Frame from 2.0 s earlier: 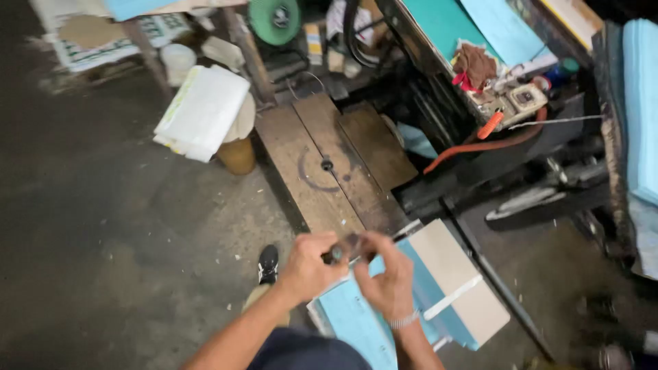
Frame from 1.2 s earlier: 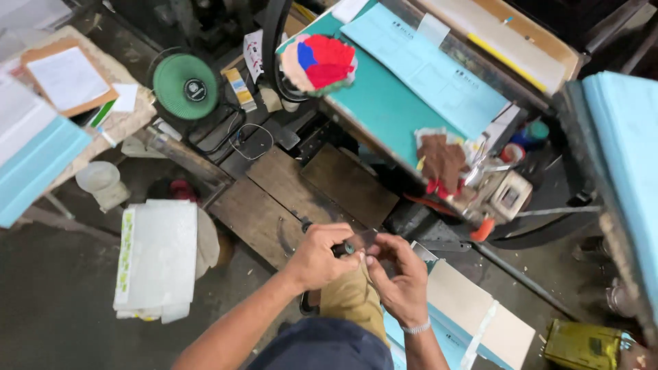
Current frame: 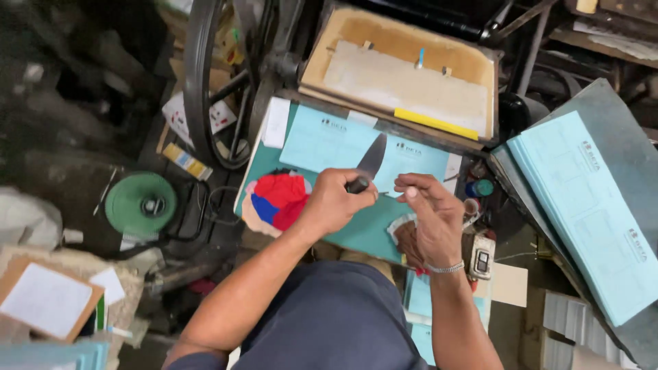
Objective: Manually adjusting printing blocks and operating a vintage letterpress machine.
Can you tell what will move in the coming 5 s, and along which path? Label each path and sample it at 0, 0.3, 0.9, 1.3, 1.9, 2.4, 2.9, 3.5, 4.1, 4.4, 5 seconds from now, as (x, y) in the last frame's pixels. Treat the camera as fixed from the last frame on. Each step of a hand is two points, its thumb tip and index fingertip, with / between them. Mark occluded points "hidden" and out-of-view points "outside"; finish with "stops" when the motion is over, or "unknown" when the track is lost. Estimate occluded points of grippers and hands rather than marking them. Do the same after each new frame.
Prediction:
green-handled knife: (367, 168) (367, 147) (443, 199) (444, 242) (433, 236) (445, 230) (443, 245) stops
thin metal strip: hidden hidden hidden hidden hidden hidden (381, 217) (383, 219) (359, 222) (360, 227) (375, 223)
left hand: (373, 194)/(372, 193) (372, 178)/(363, 185) (364, 182)/(367, 179) (375, 196)/(377, 193) (387, 216)/(386, 216) (380, 220)/(374, 218) (381, 217)/(371, 218) (379, 218)/(370, 215) (357, 222)/(358, 219) (358, 228)/(359, 228) (374, 223)/(373, 222)
right hand: (408, 190)/(401, 180) (383, 156)/(371, 152) (449, 191)/(439, 193) (434, 258)/(444, 246) (421, 251)/(437, 238) (427, 237)/(432, 235) (388, 216)/(397, 219) (389, 218)/(396, 220) (386, 225)/(387, 223) (388, 222)/(389, 221) (378, 230)/(382, 220)

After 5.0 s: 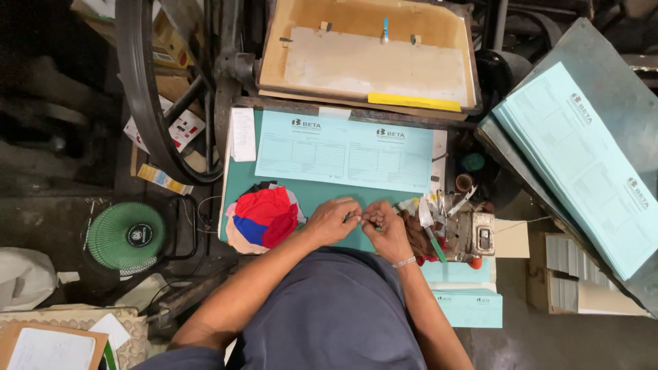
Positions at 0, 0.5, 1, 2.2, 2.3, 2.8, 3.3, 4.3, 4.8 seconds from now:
thin metal strip: (359, 217) (365, 210) (394, 178) (354, 215) (349, 223) (345, 237) (345, 232) (347, 238) (347, 237)
thin dark metal strip: (368, 220) (379, 214) (407, 187) (376, 223) (372, 226) (356, 236) (357, 231) (356, 239) (357, 238)
left hand: (358, 218)/(357, 216) (364, 208)/(359, 208) (383, 178)/(386, 170) (356, 210)/(356, 213) (349, 221)/(351, 223) (342, 238)/(349, 211) (344, 231)/(343, 228) (347, 238)/(347, 236) (345, 238)/(345, 236)
right hand: (364, 222)/(367, 212) (373, 214)/(376, 201) (397, 186)/(407, 174) (367, 221)/(366, 217) (365, 226)/(363, 222) (349, 237)/(351, 224) (350, 232)/(354, 219) (350, 239)/(349, 220) (349, 240)/(349, 220)

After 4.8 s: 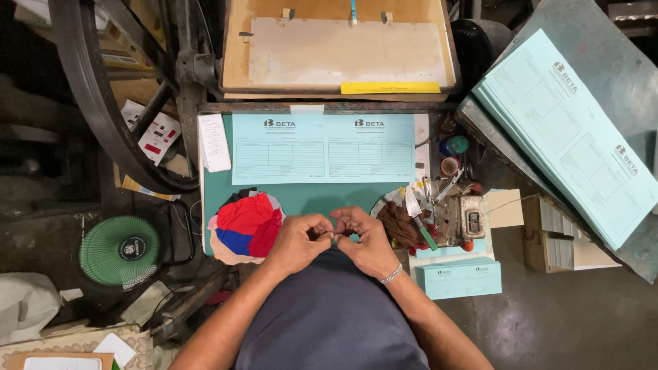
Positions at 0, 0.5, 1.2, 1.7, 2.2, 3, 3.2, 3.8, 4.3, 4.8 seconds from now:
small blue jar: (450, 147) (450, 147) (448, 149) (444, 160) (398, 215) (441, 249) (445, 255) (350, 207) (333, 195) (333, 197)
green jar lid: (458, 144) (458, 144) (455, 146) (453, 166) (410, 222) hidden hidden (425, 230) (358, 243) (344, 233)
thin metal strip: (332, 234) (333, 238) (306, 224) (315, 218) (390, 174) (430, 209) (436, 218) (356, 168) (340, 152) (345, 154)
left hand: (330, 236)/(330, 234) (330, 239)/(330, 234) (307, 223)/(307, 222) (317, 214)/(315, 215) (385, 176)/(384, 178) (425, 207)/(425, 206) (428, 217)/(429, 220) (351, 170)/(355, 170) (335, 154)/(337, 154) (339, 159)/(340, 159)
right hand: (334, 238)/(332, 217) (340, 241)/(336, 220) (435, 159)/(463, 140) (440, 169)/(458, 150) (382, 232)/(411, 202) (436, 277)/(446, 253) (441, 291)/(437, 264) (404, 233)/(428, 199) (363, 251)/(366, 205) (356, 243)/(346, 207)

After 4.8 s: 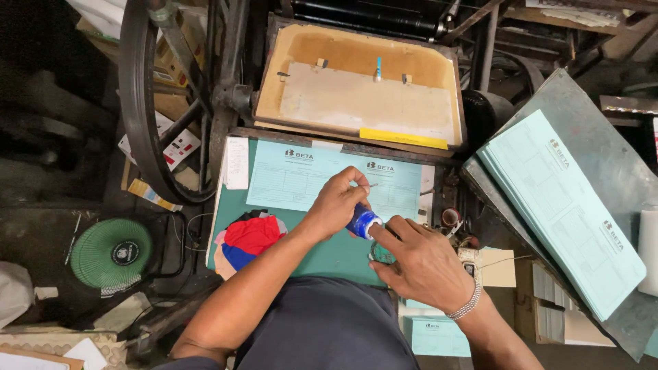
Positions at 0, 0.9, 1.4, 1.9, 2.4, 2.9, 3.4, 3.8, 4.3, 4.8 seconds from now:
small blue jar: (363, 222) (364, 211) (361, 208) (366, 220) (371, 228) (373, 234) (379, 239) (454, 205) (454, 196) (453, 189)
green jar lid: (382, 252) (390, 255) (383, 254) (384, 224) (384, 231) (382, 239) (387, 244) (461, 215) (461, 196) (459, 187)
thin metal strip: (372, 186) (363, 172) (351, 170) (360, 185) (362, 196) (370, 203) (366, 195) (362, 188) (282, 180) (256, 184)
left hand: (367, 189)/(366, 190) (358, 178)/(357, 179) (347, 172)/(347, 175) (358, 189)/(356, 189) (361, 197)/(358, 196) (367, 206)/(365, 202) (374, 215)/(372, 210) (357, 191)/(357, 190) (278, 185)/(279, 185) (251, 190)/(252, 191)
right hand: (378, 267)/(374, 232) (401, 258)/(381, 223) (396, 256)/(374, 220) (372, 241)/(401, 199) (369, 235)/(399, 207) (380, 232)/(386, 222) (386, 234)/(381, 230) (455, 212)/(468, 217) (447, 198)/(472, 195) (448, 196)/(470, 191)

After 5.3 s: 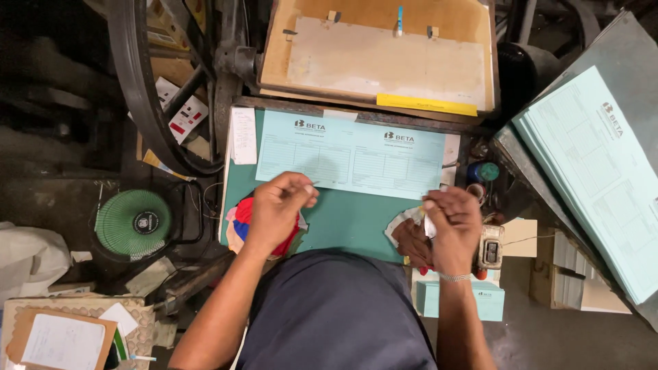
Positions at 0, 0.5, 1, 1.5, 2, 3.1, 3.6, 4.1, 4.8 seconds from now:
thin metal strip: (314, 185) (349, 194) (349, 195) (350, 196) (351, 198) (350, 199) (351, 199) (349, 199) (337, 177)
left hand: (308, 187)/(311, 185) (346, 197)/(347, 196) (345, 195)/(348, 196) (345, 196)/(348, 200) (347, 199)/(348, 202) (347, 199)/(350, 203) (347, 199)/(349, 202) (345, 198)/(346, 201) (330, 177)/(330, 178)
right hand: (428, 205)/(442, 190) (372, 206)/(362, 187) (367, 209)/(357, 192) (368, 208)/(359, 194) (374, 197)/(360, 195) (371, 200)/(358, 197) (369, 200)/(358, 197) (366, 199)/(356, 197) (379, 184)/(368, 182)

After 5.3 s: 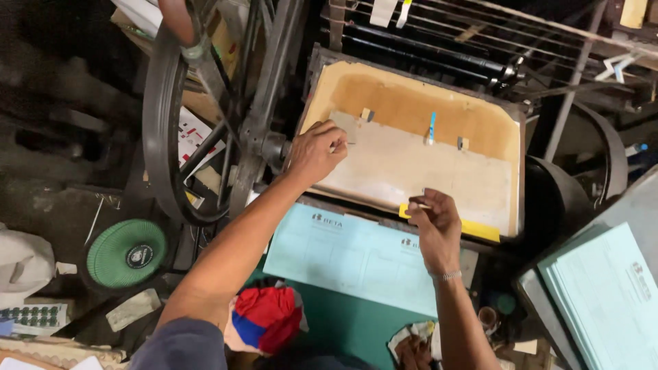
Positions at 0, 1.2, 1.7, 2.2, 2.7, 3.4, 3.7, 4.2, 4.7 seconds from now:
thin metal strip: (350, 144) (363, 105) (365, 106) (366, 108) (367, 107) (365, 107) hidden hidden hidden
thin dark metal strip: (419, 203) (373, 111) (372, 110) (371, 110) hidden hidden hidden hidden hidden
left hand: (343, 146)/(340, 144) (353, 108)/(352, 106) (357, 108)/(356, 108) (358, 110)/(361, 106) (359, 113)/(363, 107) (360, 104)/(360, 105) (360, 114)/(360, 115) (362, 118)/(359, 112) (368, 111)/(367, 112)
right hand: (415, 207)/(424, 193) (377, 107)/(382, 92) (379, 106)/(381, 90) (378, 105)/(381, 88) (372, 109)/(379, 88) (388, 108)/(394, 93) (424, 226)/(432, 211) (466, 337)/(485, 326) (468, 319)/(484, 303)

